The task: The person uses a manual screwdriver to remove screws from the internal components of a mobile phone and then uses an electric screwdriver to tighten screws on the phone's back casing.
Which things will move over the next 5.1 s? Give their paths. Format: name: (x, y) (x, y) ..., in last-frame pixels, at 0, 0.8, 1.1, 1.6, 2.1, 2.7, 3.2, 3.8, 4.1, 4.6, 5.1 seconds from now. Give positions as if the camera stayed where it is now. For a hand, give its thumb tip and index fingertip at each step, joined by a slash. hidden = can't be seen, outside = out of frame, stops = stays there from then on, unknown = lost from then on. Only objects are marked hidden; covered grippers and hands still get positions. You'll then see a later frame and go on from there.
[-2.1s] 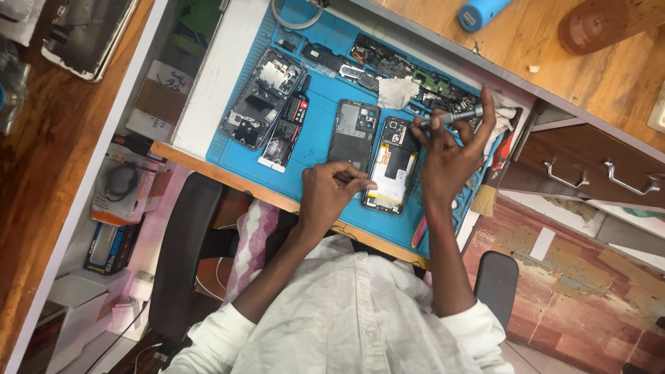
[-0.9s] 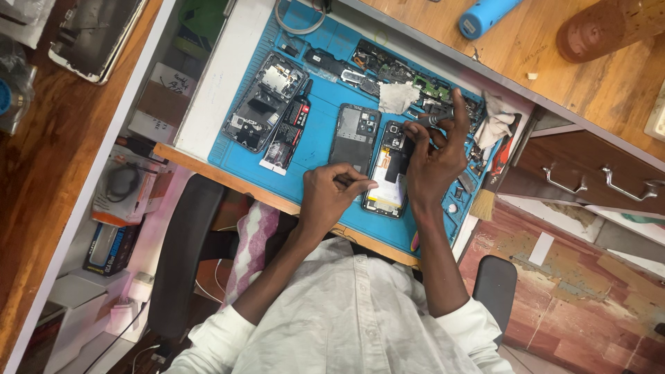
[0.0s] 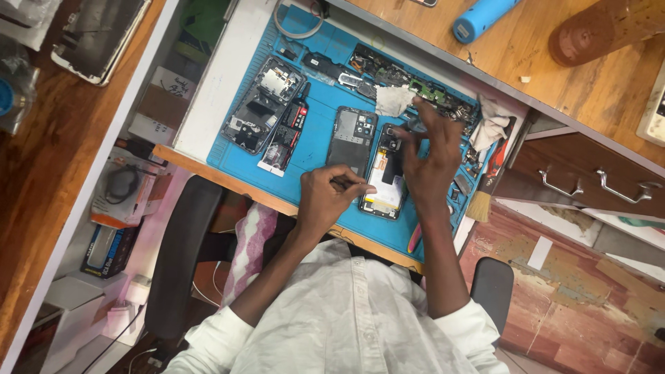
silver manual screwdriver: (416, 123) (446, 131) (416, 178) (413, 177) (407, 179) (418, 143) (402, 146) (399, 140) (404, 140) (398, 140) (397, 140)
black phone back casing: (351, 143) (351, 143) (351, 143) (351, 143) (351, 143) (351, 143) (351, 143) (343, 143) (343, 145) (340, 158) (353, 137)
left hand: (373, 186)/(363, 184) (379, 176)/(373, 172) (383, 185)/(372, 178) (381, 182)/(375, 177) (380, 180)/(375, 166) (377, 181)/(371, 153) (369, 166)/(366, 151) (355, 176)/(348, 149) (357, 177)/(338, 138) (341, 165)/(337, 135) (338, 172)/(362, 139)
right hand: (410, 132)/(417, 102) (434, 129)/(479, 107) (412, 179)/(449, 157) (407, 179)/(448, 157) (402, 182)/(438, 157) (412, 144)/(446, 114) (402, 148)/(410, 119) (398, 142)/(399, 107) (398, 140)/(407, 111) (401, 148)/(398, 116) (399, 144)/(395, 113)

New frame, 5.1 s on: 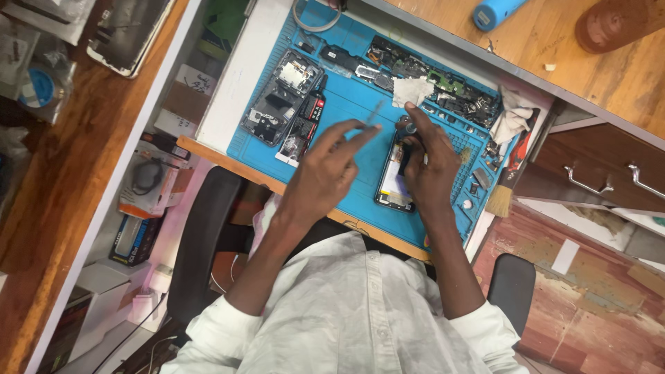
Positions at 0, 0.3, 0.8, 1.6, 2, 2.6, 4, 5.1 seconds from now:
silver manual screwdriver: (409, 128) (418, 123) (376, 169) (380, 174) (380, 174) (380, 174) hidden hidden
black phone back casing: (366, 125) (354, 117) (294, 137) (327, 150) (343, 161) (342, 165) (363, 147) (363, 145)
blue electric screwdriver: (497, 10) (497, 10) (497, 10) (497, 10) (497, 10) (518, 49) (397, 251) (400, 258)
left hand: (351, 164)/(375, 130) (340, 154)/(361, 120) (282, 142)/(273, 93) (304, 140)/(296, 98) (328, 145)/(347, 120) (304, 134)/(359, 112) (323, 116)/(378, 95) (319, 113)/(377, 90)
right hand: (413, 136)/(409, 105) (407, 135)/(428, 99) (363, 174)/(378, 139) (510, 173)/(532, 159) (551, 106)/(552, 106) (548, 2)/(543, 12) (387, 236)/(383, 211) (387, 243)/(381, 219)

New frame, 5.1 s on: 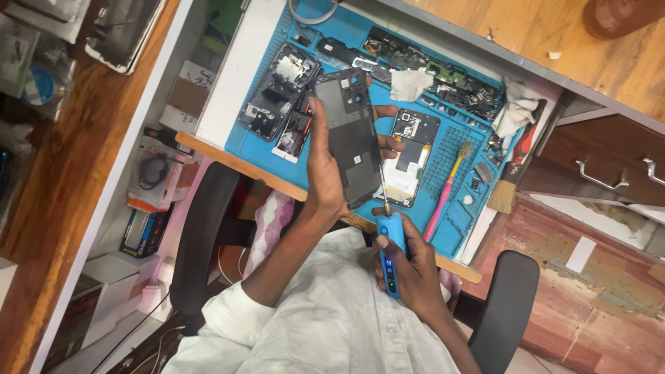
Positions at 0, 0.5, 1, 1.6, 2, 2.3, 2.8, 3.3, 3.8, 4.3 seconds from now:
blue electric screwdriver: (392, 252) (393, 252) (390, 253) (393, 251) (394, 254) (396, 257) (397, 254) (397, 255) (391, 257) (397, 231)
left hand: (305, 104)/(367, 81) (304, 102)/(373, 80) (305, 102)/(370, 78) (298, 108)/(361, 76) (292, 106)/(357, 78) (291, 102)/(359, 73) (306, 100)/(374, 81) (306, 98)/(374, 82) (297, 97)/(364, 84) (306, 122)/(329, 123)
right hand: (379, 238)/(375, 213) (380, 239)/(379, 213) (377, 237)/(380, 205) (378, 238)/(384, 204) (378, 243)/(384, 211) (381, 246)/(388, 212) (380, 244)/(388, 212) (380, 243)/(384, 211) (378, 243)/(381, 212) (387, 187)/(374, 172)

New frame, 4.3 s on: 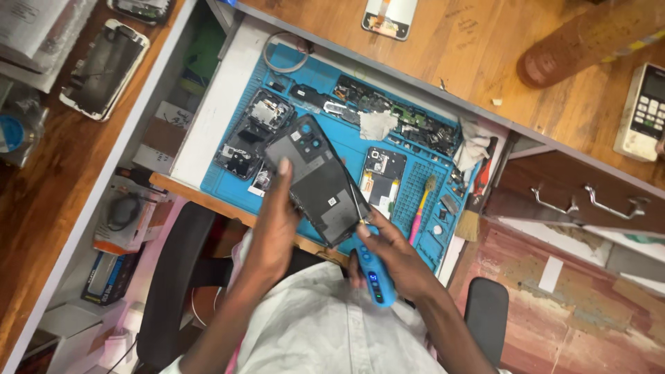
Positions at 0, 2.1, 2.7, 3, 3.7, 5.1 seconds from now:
black phone back casing: (317, 181) (398, 151) (393, 153) (397, 150) (328, 156) (346, 171)
blue electric screwdriver: (374, 269) (421, 252) (411, 254) (404, 259) (371, 269) (373, 285)
left hand: (283, 171)/(306, 169) outside outside outside (332, 141)/(352, 136) (338, 136)/(384, 161)
right hand: (362, 228)/(350, 213) (424, 203)/(406, 201) (418, 209)/(399, 210) (423, 208)/(394, 212) (359, 240)/(349, 217) (366, 265)/(366, 229)

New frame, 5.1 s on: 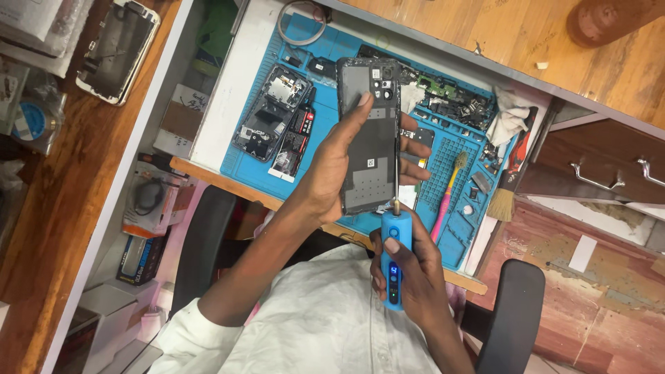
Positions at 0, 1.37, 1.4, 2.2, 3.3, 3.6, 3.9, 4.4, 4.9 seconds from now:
black phone back casing: (369, 136) (365, 124) (364, 124) (354, 148) (351, 144) (352, 143) (351, 140) (352, 140) (361, 142)
blue electric screwdriver: (396, 260) (398, 239) (399, 239) (390, 247) (388, 244) (389, 246) (392, 249) (391, 255) (393, 249)
left hand: (360, 96)/(412, 125) (381, 112)/(401, 111) (385, 116)/(400, 112) (381, 154)/(388, 134) (381, 157)/(395, 131) (383, 161)/(393, 131) (364, 124)/(393, 123) (356, 116)/(394, 131) (367, 121)/(396, 142)
right hand: (390, 239)/(388, 201) (386, 225)/(391, 194) (386, 225)/(391, 194) (377, 232)/(382, 201) (373, 231)/(380, 199) (375, 233)/(382, 199) (376, 237)/(384, 203) (374, 245)/(385, 207) (376, 234)/(388, 198)

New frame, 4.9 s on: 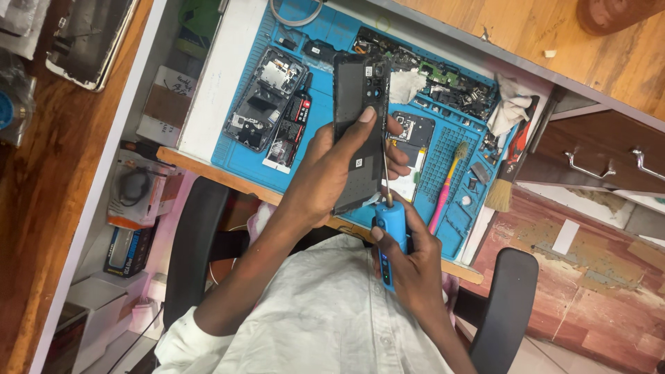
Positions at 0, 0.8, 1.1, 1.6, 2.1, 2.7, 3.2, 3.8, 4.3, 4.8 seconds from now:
black phone back casing: (359, 133) (336, 121) (339, 121) (350, 136) (362, 153) (366, 155) (351, 143) (358, 147) (360, 147) (364, 150)
blue electric screwdriver: (391, 243) (389, 259) (389, 259) (389, 253) (389, 251) (392, 247) (382, 241) (383, 233) (385, 232) (392, 232)
left hand: (366, 111)/(396, 133) (328, 90)/(374, 109) (331, 89)/(377, 113) (348, 107)/(384, 134) (359, 127)/(392, 148) (364, 133)/(399, 151) (377, 151)/(390, 138) (380, 159)/(392, 146) (379, 158)/(392, 142) (382, 156)/(398, 140)
right hand: (374, 229)/(385, 190) (370, 249)/(378, 210) (370, 250)/(378, 209) (372, 242)/(381, 203) (374, 237)/(386, 201) (376, 232)/(389, 196) (367, 223)/(374, 193) (369, 215)/(369, 202) (370, 219)/(379, 190) (375, 220)/(388, 188)

